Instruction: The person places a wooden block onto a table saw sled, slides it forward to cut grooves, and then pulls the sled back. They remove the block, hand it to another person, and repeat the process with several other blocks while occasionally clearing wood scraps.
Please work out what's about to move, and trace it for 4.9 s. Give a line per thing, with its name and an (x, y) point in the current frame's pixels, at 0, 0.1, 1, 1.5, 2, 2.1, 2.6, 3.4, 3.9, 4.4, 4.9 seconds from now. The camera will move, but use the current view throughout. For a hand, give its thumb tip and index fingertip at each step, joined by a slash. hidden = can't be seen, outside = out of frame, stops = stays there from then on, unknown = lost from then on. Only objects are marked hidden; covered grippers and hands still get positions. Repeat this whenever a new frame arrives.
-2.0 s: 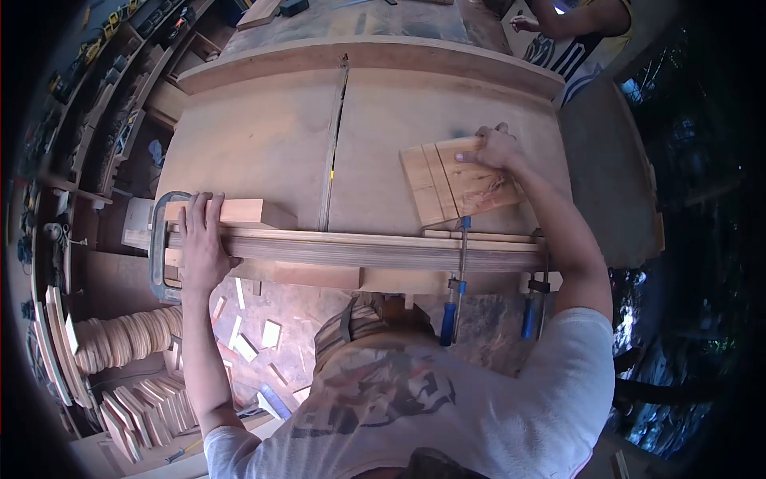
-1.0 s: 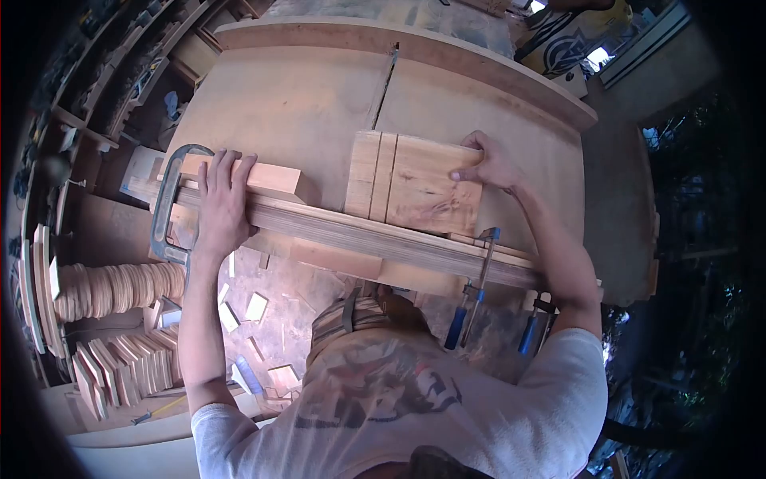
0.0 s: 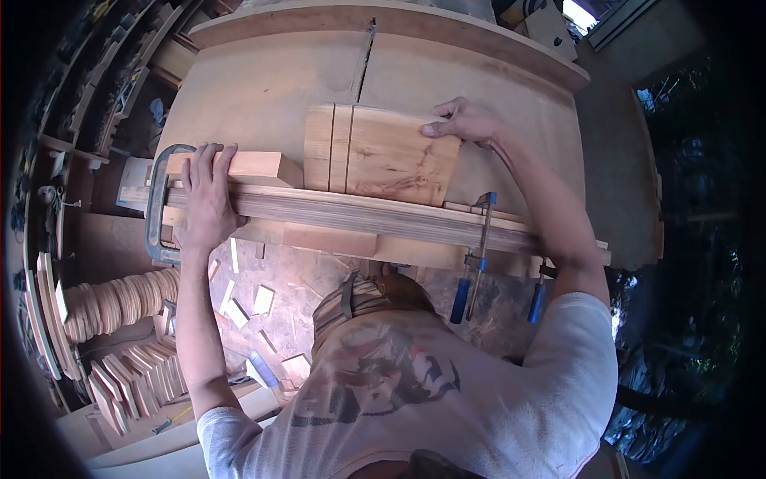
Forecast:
wooden table saw sled: (373, 127) (373, 127) (373, 127) (373, 127) (373, 127) (369, 133) (383, 81) (386, 33) (368, 132) (377, 137) (377, 137)
knotty tan wooden block: (379, 154) (378, 155) (377, 159) (376, 158) (375, 158) (374, 159) (388, 98) (397, 44) (375, 159) (377, 167) (381, 169)
left hand: (240, 213)/(233, 145) (240, 213)/(233, 145) (240, 213)/(234, 146) (238, 213)/(231, 146) (242, 215)/(237, 143) (240, 218)/(237, 145) (256, 142)/(265, 68) (276, 75)/(289, 16) (241, 219)/(235, 148) (307, 159)/(294, 162) (306, 190)/(302, 185)
right hand: (421, 131)/(425, 131) (416, 134)/(422, 130) (384, 192)/(372, 168) (384, 183)/(382, 163) (416, 239)/(400, 187) (413, 238)/(402, 196) (427, 160)/(408, 126) (427, 92)/(415, 71) (397, 241)/(397, 199) (388, 267)/(390, 198) (404, 252)/(393, 199)

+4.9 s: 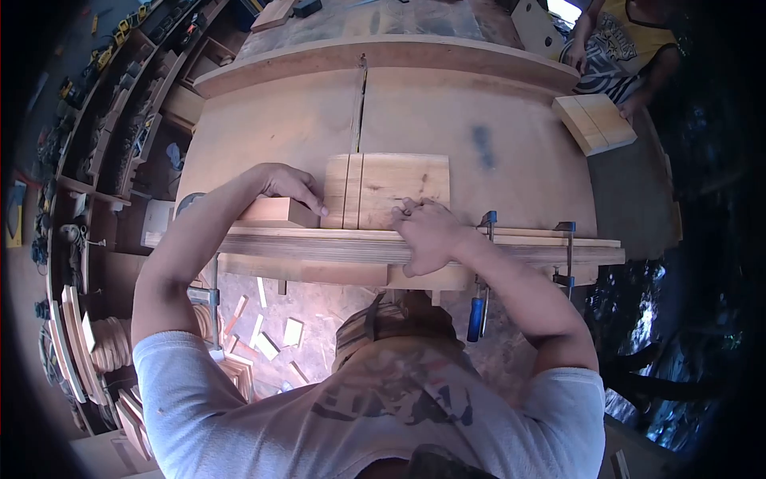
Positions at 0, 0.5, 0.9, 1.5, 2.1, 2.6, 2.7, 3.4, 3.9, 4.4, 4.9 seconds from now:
wooden table saw sled: (381, 163) (375, 160) (382, 112) (386, 53) (389, 115) (381, 147) (392, 152) stops
knotty tan wooden block: (387, 193) (385, 192) (389, 133) (393, 60) (390, 137) (388, 171) (384, 171) (535, 69) (594, 43) hidden hidden
pale yellow wooden block: (595, 123) (595, 123) (595, 123) (595, 123) (595, 123) (595, 123) (595, 123) (595, 123) (595, 123) (517, 136) (454, 183)
left hand: (319, 219)/(316, 215) (255, 259)/(256, 187) (261, 190)/(272, 119) (283, 96)/(298, 42) (262, 189)/(270, 130) (258, 242)/(257, 179) (258, 243)/(257, 180) (261, 242)/(257, 179) (253, 237)/(257, 179) (417, 262)/(410, 219) (414, 307)/(411, 269)
right hand: (416, 268)/(401, 219) (418, 259)/(406, 214) (421, 193)/(411, 161) (414, 96)/(406, 83) (409, 206)/(410, 174) (412, 172)/(428, 138) (416, 171)/(432, 135) (575, 87)/(581, 65) (575, 114)/(604, 95) (526, 137)/(549, 119) (472, 190)/(491, 146)

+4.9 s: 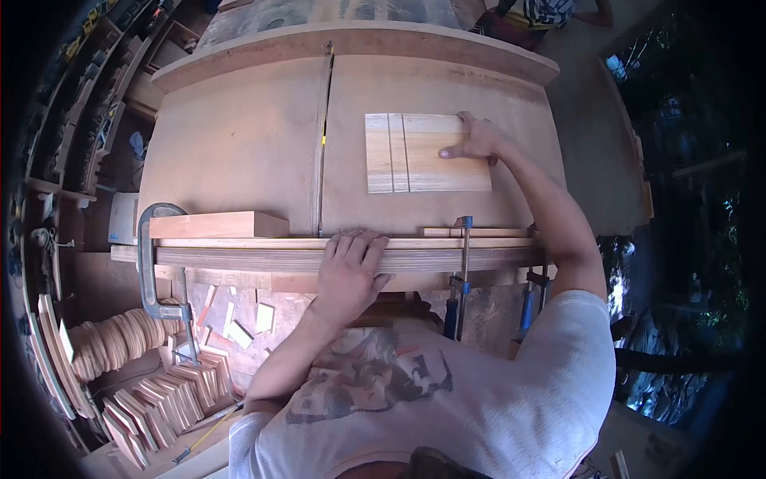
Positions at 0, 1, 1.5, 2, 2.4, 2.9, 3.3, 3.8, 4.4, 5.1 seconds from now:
wooden table saw sled: (352, 158) (352, 158) (352, 158) (347, 153) (354, 78) (358, 31) (359, 53) (340, 146) (331, 143) (349, 62)
pale yellow wooden block: (427, 153) (361, 190) (352, 192) (350, 176) (358, 80) (363, 29) (361, 61) (347, 180) (343, 174) (351, 78)
left hand: (389, 282)/(384, 242) (295, 220)/(302, 201) (291, 219)/(279, 189) (213, 241)/(226, 207) (232, 149)/(249, 84) (250, 76)/(271, 18) (238, 114)/(258, 51) (227, 252)/(219, 190) (232, 247)/(225, 186) (239, 143)/(250, 76)
right hand: (443, 162)/(462, 120) (402, 194)/(407, 147) (395, 272)/(384, 224) (394, 256)/(385, 219) (400, 140)/(391, 120) (389, 69)/(379, 52) (386, 111)/(382, 90) (387, 224)/(409, 161) (404, 255)/(379, 212) (402, 132)/(390, 109)

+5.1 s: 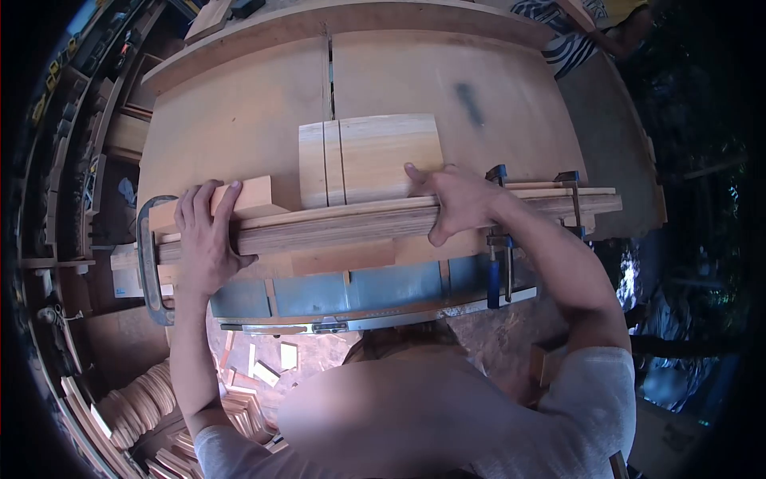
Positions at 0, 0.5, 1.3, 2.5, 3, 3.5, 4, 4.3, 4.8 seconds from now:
wooden table saw sled: (361, 127) (353, 61) (364, 198) (356, 179) stops
pale yellow wooden block: (371, 159) (356, 73) (379, 246) (576, 58) outside hidden hidden hidden hidden
plain reddish wooden block: (577, 14) (577, 14) (577, 14) (577, 14) (530, 189) (401, 230) (397, 249) (392, 252) (377, 257)
left hand: (245, 256)/(237, 181) (242, 147)/(246, 68) (276, 371)/(249, 341) (275, 359)/(247, 321) (274, 352)/(242, 306) stops
right hand: (445, 235)/(422, 191) (416, 124)/(399, 85) (422, 305)/(434, 234) (631, 112)/(645, 92) (534, 172)/(546, 127) (425, 215)/(430, 154) (446, 229)/(444, 178) (445, 231)/(447, 182) (437, 244)/(433, 198)

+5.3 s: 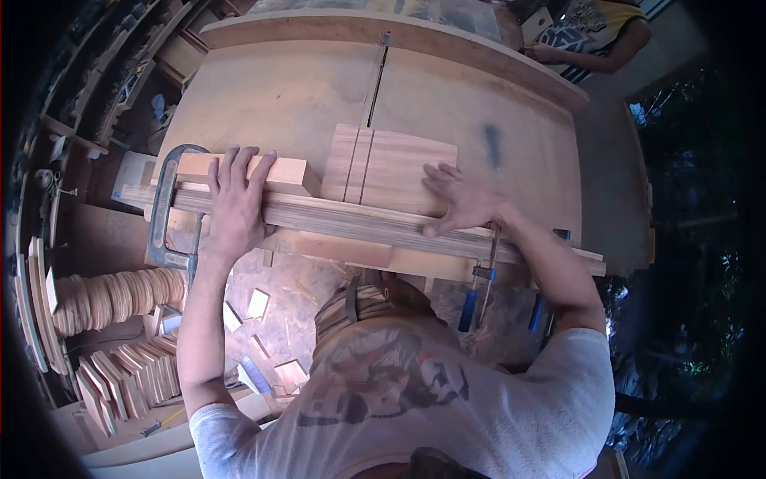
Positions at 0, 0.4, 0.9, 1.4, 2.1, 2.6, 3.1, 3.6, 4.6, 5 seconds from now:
wooden table saw sled: (381, 137) (381, 137) (382, 146) (404, 87) (403, 75) (374, 167) (368, 169) (368, 169) (392, 128) (406, 66)
plain reddish wooden block: (389, 169) (390, 170) (393, 172) (412, 110) (416, 101) (380, 219) (380, 217) (383, 206) (401, 160) (418, 80)
left hand: (268, 223)/(269, 152) (272, 221)/(275, 149) (267, 224)/(279, 151) (285, 148)/(310, 72) (289, 131)/(308, 64) (258, 272)/(257, 212) (261, 270)/(257, 205) (261, 262)/(258, 197) (267, 214)/(282, 138) (294, 114)/(319, 46)
right hand: (430, 244)/(429, 183) (439, 255)/(418, 207) (438, 255)/(417, 204) (451, 188)/(433, 141) (443, 169)/(433, 141) (370, 242)/(381, 205) (372, 223)/(363, 218) (374, 218)/(361, 213) (418, 237)/(417, 202) (432, 140)/(431, 115)

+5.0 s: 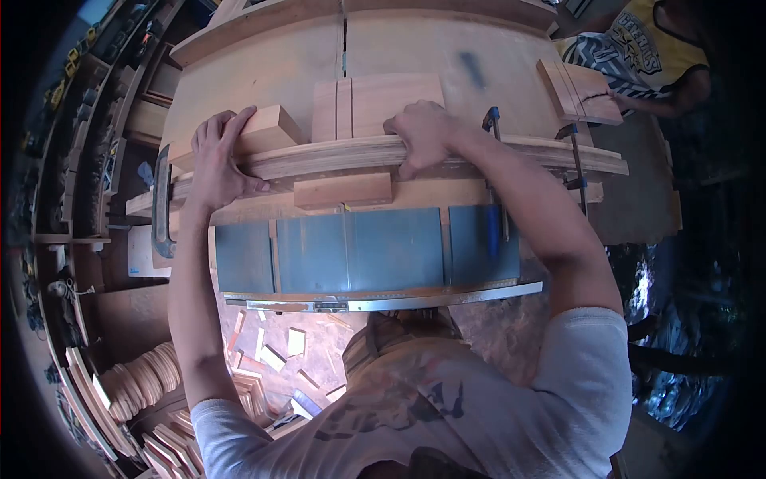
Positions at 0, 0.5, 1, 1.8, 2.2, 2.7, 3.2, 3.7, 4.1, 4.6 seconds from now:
wooden table saw sled: (364, 84) (363, 50) (372, 155) stops
plain reddish wooden block: (377, 108) (377, 65) (387, 230) (406, 236) (573, 102) (636, 73) (636, 73) (636, 73) hidden hidden
reddish wooden block with dark streak: (580, 92) (580, 92) (580, 92) (580, 92) (580, 92) (530, 226) (438, 215) (376, 249) (370, 256) (362, 263)
left hand: (257, 189)/(252, 108) (262, 129)/(261, 59) (272, 314)/(248, 258) (278, 335)/(245, 273) (275, 329)/(245, 269) stops
right hand: (414, 173)/(406, 139) (400, 117)/(392, 89) (413, 310)/(411, 264) (471, 234)/(472, 181) (620, 131)/(626, 98) (548, 232)/(542, 157) (483, 231)/(456, 153) (447, 250)/(416, 174) (430, 262)/(420, 197) (449, 312)/(413, 266)

